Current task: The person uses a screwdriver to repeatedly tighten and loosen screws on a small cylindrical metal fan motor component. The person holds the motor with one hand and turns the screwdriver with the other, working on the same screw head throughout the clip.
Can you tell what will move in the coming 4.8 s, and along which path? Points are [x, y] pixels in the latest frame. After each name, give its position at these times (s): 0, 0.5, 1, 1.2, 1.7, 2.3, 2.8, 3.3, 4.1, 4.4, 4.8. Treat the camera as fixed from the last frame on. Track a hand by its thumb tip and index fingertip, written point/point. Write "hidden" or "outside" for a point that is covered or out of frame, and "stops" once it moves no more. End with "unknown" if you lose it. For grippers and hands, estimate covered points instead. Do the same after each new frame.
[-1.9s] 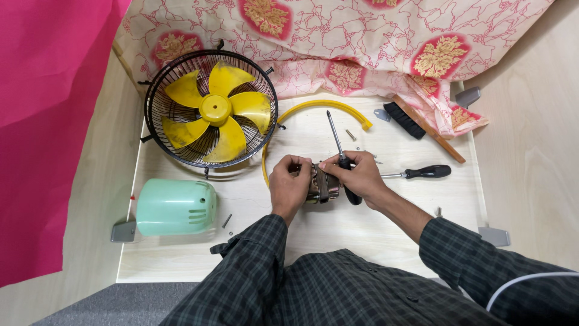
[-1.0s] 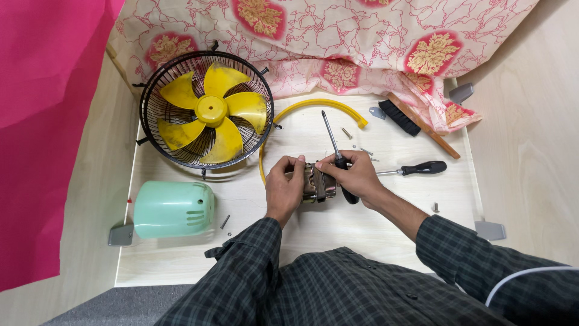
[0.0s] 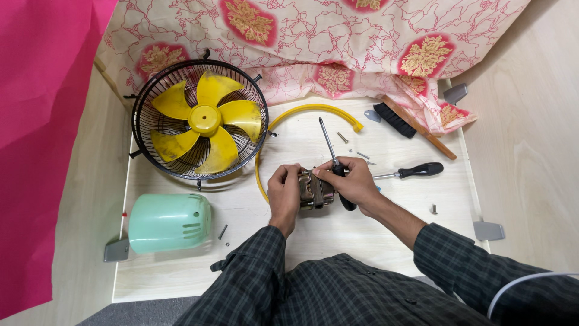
cylindrical metal fan motor: [315, 190] [316, 190] [317, 193] [316, 193] [314, 191] [315, 189] [314, 190] [314, 190] [309, 171] [311, 158] [307, 156]
black-handled Phillips screwdriver: [336, 163] [336, 164] [338, 161] [338, 160] [337, 162] [346, 160] [359, 160] [365, 153] [362, 163] [359, 152] [353, 150]
long metal bolt: hidden hidden hidden hidden [288, 164] [289, 163] [335, 168] stops
left hand: [296, 164]/[304, 172] [299, 162]/[304, 174] [325, 156]/[314, 163] [321, 143]/[316, 152] [297, 160]/[293, 167] [300, 160]/[296, 167] [309, 163]/[305, 159] [302, 159]/[307, 157] [316, 194]/[295, 156] [302, 161]/[291, 140] [322, 174]/[291, 139]
right hand: [317, 172]/[317, 173] [317, 172]/[317, 173] [321, 171]/[321, 173] [326, 172]/[322, 169] [321, 177]/[318, 173] [332, 167]/[329, 168] [343, 170]/[344, 167] [348, 163]/[348, 162] [346, 175]/[347, 175] [341, 163]/[346, 168] [338, 162]/[338, 165]

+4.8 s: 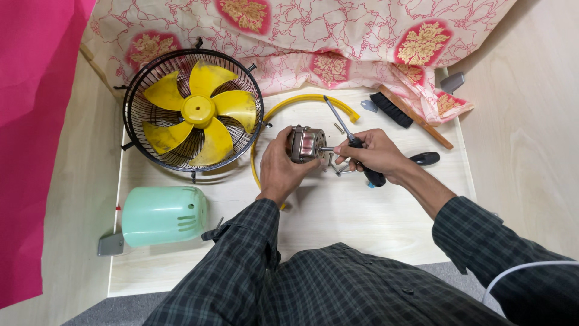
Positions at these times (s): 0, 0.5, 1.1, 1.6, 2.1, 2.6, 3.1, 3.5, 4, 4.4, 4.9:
cylindrical metal fan motor: [307, 146] [307, 156] [309, 160] [310, 161] [310, 162] [310, 162] [312, 170] stops
black-handled Phillips screwdriver: [353, 139] [361, 147] [361, 152] [361, 152] [363, 149] [366, 142] [331, 144] stops
left hand: [322, 163]/[290, 128] [321, 177]/[294, 139] [334, 173]/[298, 145] [300, 146]/[300, 145] [301, 146]/[301, 146] [299, 145]/[298, 145] [302, 151]/[298, 151] [301, 150]/[297, 150] stops
right hand: [338, 151]/[338, 155] [353, 160]/[353, 156] [362, 161]/[353, 153] [357, 161]/[351, 155] [373, 158]/[355, 145] [358, 152]/[355, 149] [312, 152]/[313, 154] stops

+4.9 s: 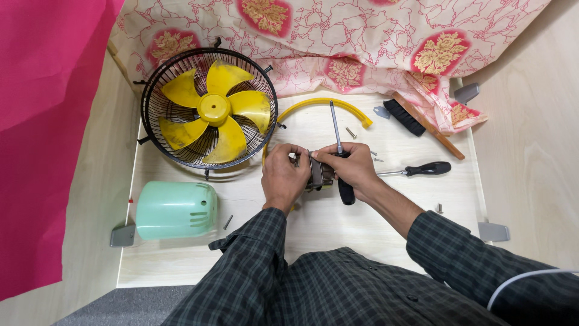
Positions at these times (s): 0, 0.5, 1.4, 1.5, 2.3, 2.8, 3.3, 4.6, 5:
black-handled Phillips screwdriver: [340, 151] [341, 152] [342, 153] [342, 153] [341, 152] [340, 153] [339, 153] [373, 154] [371, 155]
right hand: [316, 154]/[318, 156] [316, 155]/[320, 157] [318, 153]/[321, 156] [317, 153]/[321, 157] [316, 153]/[321, 156] [316, 154]/[320, 157] [315, 155]/[319, 158] [371, 158]/[358, 152] [364, 160]/[352, 154]

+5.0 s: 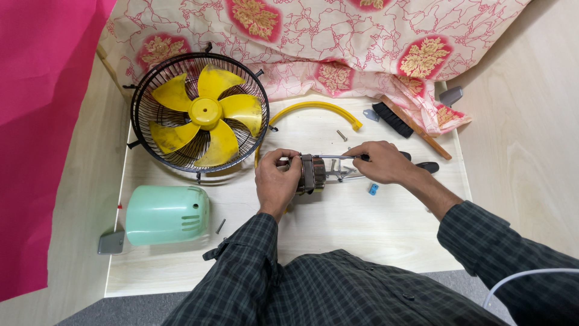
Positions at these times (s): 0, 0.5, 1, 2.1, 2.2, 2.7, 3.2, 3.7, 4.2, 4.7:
black-handled Phillips screwdriver: [363, 158] [363, 156] [363, 151] [339, 154] stops
right hand: [357, 163]/[345, 156] [366, 165]/[356, 147] [368, 154]/[359, 148] [310, 157]/[313, 161] [310, 157]/[312, 161] [308, 158]/[312, 161] [309, 158]/[312, 161] [309, 159]/[312, 161] [309, 158]/[316, 158] [308, 158]/[315, 158]

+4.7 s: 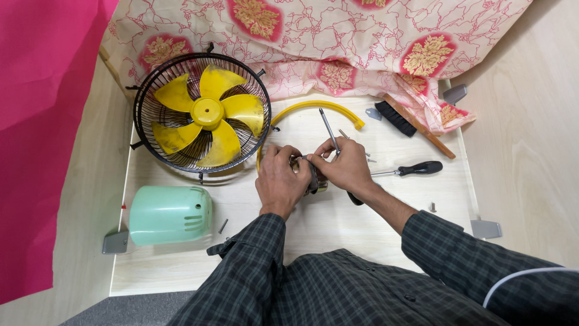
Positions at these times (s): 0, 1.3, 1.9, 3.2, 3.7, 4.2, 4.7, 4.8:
black-handled Phillips screwdriver: [340, 156] [337, 158] [339, 156] [334, 159] [336, 159] [357, 161] [364, 155] [365, 155]
right hand: [311, 157]/[319, 157] [311, 157]/[316, 159] [310, 158]/[317, 161] [309, 158]/[315, 157] [309, 158]/[317, 151] [333, 152]/[332, 159] [354, 163]/[332, 151] [352, 162]/[330, 151]

